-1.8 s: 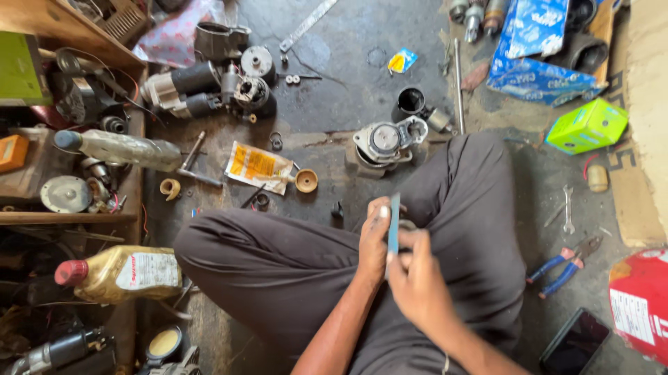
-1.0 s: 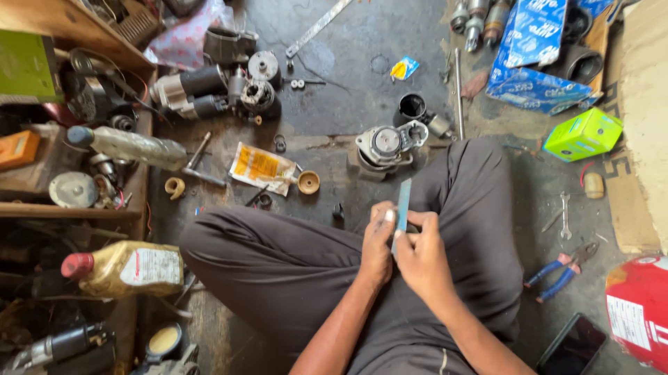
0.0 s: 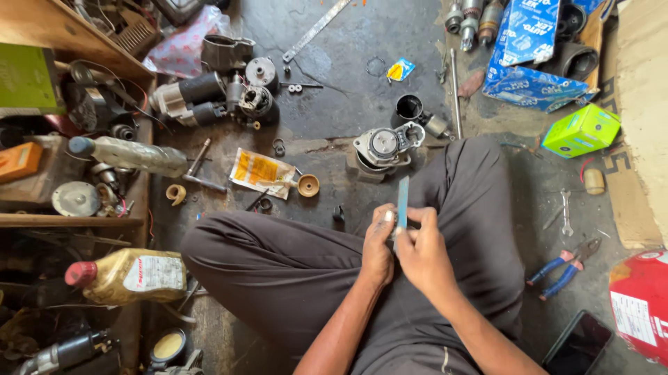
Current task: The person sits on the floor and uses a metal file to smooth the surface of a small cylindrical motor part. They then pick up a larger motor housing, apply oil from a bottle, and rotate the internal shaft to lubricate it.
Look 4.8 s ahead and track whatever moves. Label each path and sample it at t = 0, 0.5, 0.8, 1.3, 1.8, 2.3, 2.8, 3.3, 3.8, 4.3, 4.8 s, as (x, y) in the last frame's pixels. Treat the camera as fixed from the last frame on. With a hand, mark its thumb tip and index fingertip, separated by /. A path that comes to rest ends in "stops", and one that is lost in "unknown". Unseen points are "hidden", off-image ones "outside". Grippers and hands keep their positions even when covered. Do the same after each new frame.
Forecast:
flat blue metal file: (402, 206) (397, 207) (398, 208) (396, 222) (403, 204) (395, 223) (403, 207) (398, 220) (401, 212) (396, 206) (402, 215)
right hand: (398, 240)/(406, 225) (398, 232)/(408, 214) (396, 234)/(411, 204) (395, 240)/(402, 211) (400, 239)/(407, 211) (395, 242)/(404, 209) (399, 241)/(406, 212) (398, 247)/(406, 218) (400, 240)/(408, 209) (396, 240)/(401, 212) (401, 237)/(408, 207)

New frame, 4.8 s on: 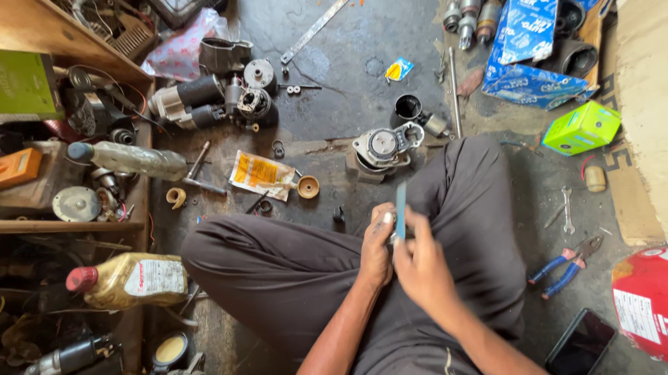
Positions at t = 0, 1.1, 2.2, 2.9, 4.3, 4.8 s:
flat blue metal file: (401, 214) (398, 210) (394, 218) (391, 222) (402, 239) (396, 245)
small cylindrical motor part: (397, 235) (393, 234) (397, 234) (395, 235) (391, 253) (398, 253)
left hand: (387, 214)/(397, 210) (388, 217)/(402, 218) (386, 212)/(402, 219) (382, 212)/(397, 216) (371, 227)/(395, 224) (381, 229)/(401, 222)
right hand: (400, 235)/(407, 206) (395, 243)/(403, 213) (394, 236)/(402, 205) (390, 239)/(399, 207) (411, 284)/(421, 232) (399, 273)/(409, 226)

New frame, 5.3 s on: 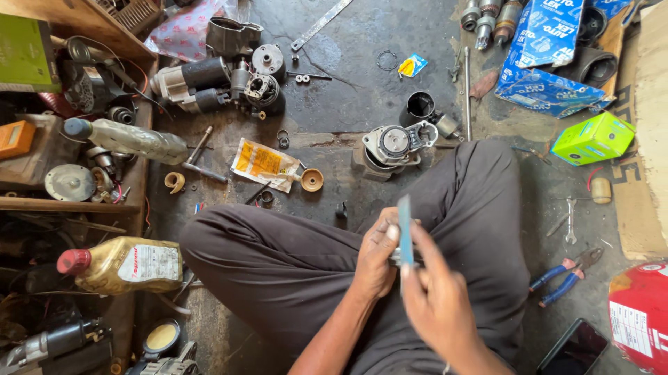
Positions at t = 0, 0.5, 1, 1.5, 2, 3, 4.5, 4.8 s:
flat blue metal file: (406, 233) (406, 238) (413, 221) (410, 242) (413, 215) (501, 192) (603, 185) (492, 203)
small cylindrical motor part: (403, 253) (406, 253) (407, 248) (408, 253) (407, 248) (327, 144) (312, 126) (312, 126)
left hand: (394, 228)/(408, 218) (395, 223)/(409, 216) (400, 228)/(412, 223) (400, 224)/(412, 220) (403, 228)/(413, 222) (337, 152)/(334, 126) (370, 164)/(384, 98) (393, 171)/(388, 124)
right hand: (407, 272)/(415, 230) (411, 265)/(420, 223) (409, 266)/(421, 226) (411, 261)/(421, 219) (410, 255)/(422, 214) (497, 210)/(511, 187) (609, 204)/(609, 206) (501, 210)/(504, 190)

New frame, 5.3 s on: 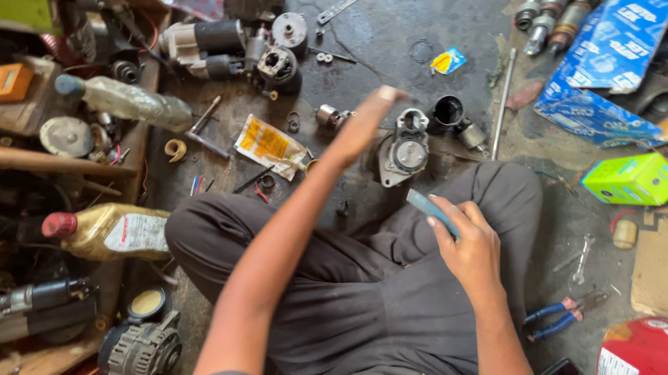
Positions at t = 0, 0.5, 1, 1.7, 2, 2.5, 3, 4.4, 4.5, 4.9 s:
flat blue metal file: (434, 213) (422, 191) (410, 190) (402, 193) (400, 194) (403, 192) (412, 189) (454, 181) (448, 185) (440, 172)
silver motor housing with shaft: (406, 149) (403, 151) (405, 151) (405, 151) (407, 152) (405, 152) (403, 152) (396, 146) (397, 146) (425, 153)
left hand: (389, 96)/(406, 102) (413, 104)/(426, 128) (414, 106)/(425, 130) (409, 100)/(420, 128) (410, 100)/(422, 129) (411, 103)/(415, 128) (408, 101)/(419, 129) (356, 127)/(376, 124) (353, 128)/(369, 123) (424, 179)/(422, 131)
right hand: (433, 220)/(438, 199) (424, 204)/(415, 185) (417, 204)/(407, 186) (403, 204)/(399, 185) (402, 205)/(398, 185) (409, 205)/(402, 186) (419, 198)/(407, 180) (450, 195)/(457, 181) (444, 197)/(455, 176) (438, 178)/(447, 158)

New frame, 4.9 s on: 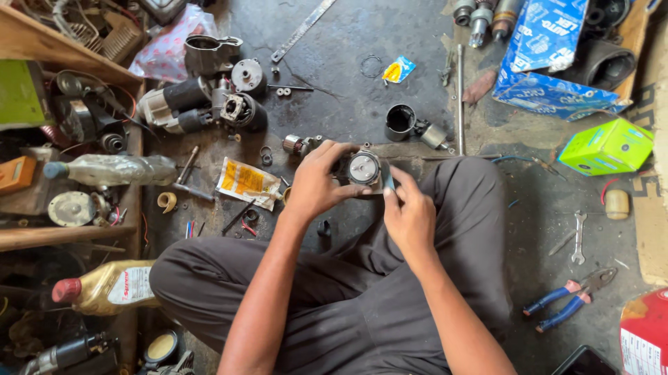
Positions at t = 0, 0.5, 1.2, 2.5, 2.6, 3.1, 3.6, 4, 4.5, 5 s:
flat blue metal file: (388, 181) (387, 178) (388, 188) (386, 191) (386, 197) (387, 197) (390, 192) (378, 202) (358, 195) (356, 195)
left hand: (368, 192)/(355, 148) (363, 192)/(350, 145) (365, 193)/(352, 144) (360, 188)/(346, 144) (359, 189)/(347, 143) (362, 189)/(346, 146) (350, 192)/(342, 142) (340, 194)/(337, 148) (341, 188)/(342, 145) (339, 184)/(341, 144)
right hand: (388, 187)/(392, 166) (386, 179)/(388, 157) (384, 183)/(387, 158) (386, 202)/(390, 185) (385, 200)/(390, 182) (386, 199)/(391, 183) (392, 197)/(392, 177) (376, 207)/(373, 191) (365, 207)/(357, 194) (364, 208)/(353, 193)

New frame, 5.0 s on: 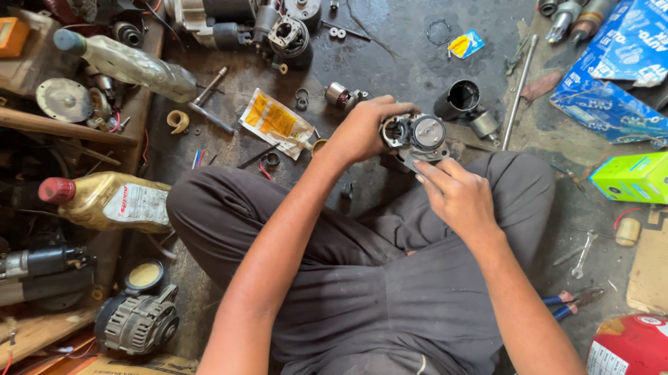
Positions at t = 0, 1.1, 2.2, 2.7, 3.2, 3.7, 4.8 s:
flat blue metal file: (416, 166) (411, 167) (423, 168) (479, 159) (466, 141) stops
silver motor housing with shaft: (417, 134) (418, 134) (416, 133) (418, 132) (418, 139) (515, 126) (385, 193)
left hand: (394, 150)/(414, 108) (399, 142)/(415, 108) (402, 141)/(416, 110) (401, 137)/(416, 107) (261, 193)/(218, 156) (260, 198)/(204, 170) (378, 202)/(381, 159)
right hand: (420, 181)/(414, 163) (409, 176)/(410, 159) (430, 179)/(426, 162) (469, 165)/(470, 146) (445, 160)/(467, 112) (538, 128)/(498, 117) (429, 208)/(431, 201)

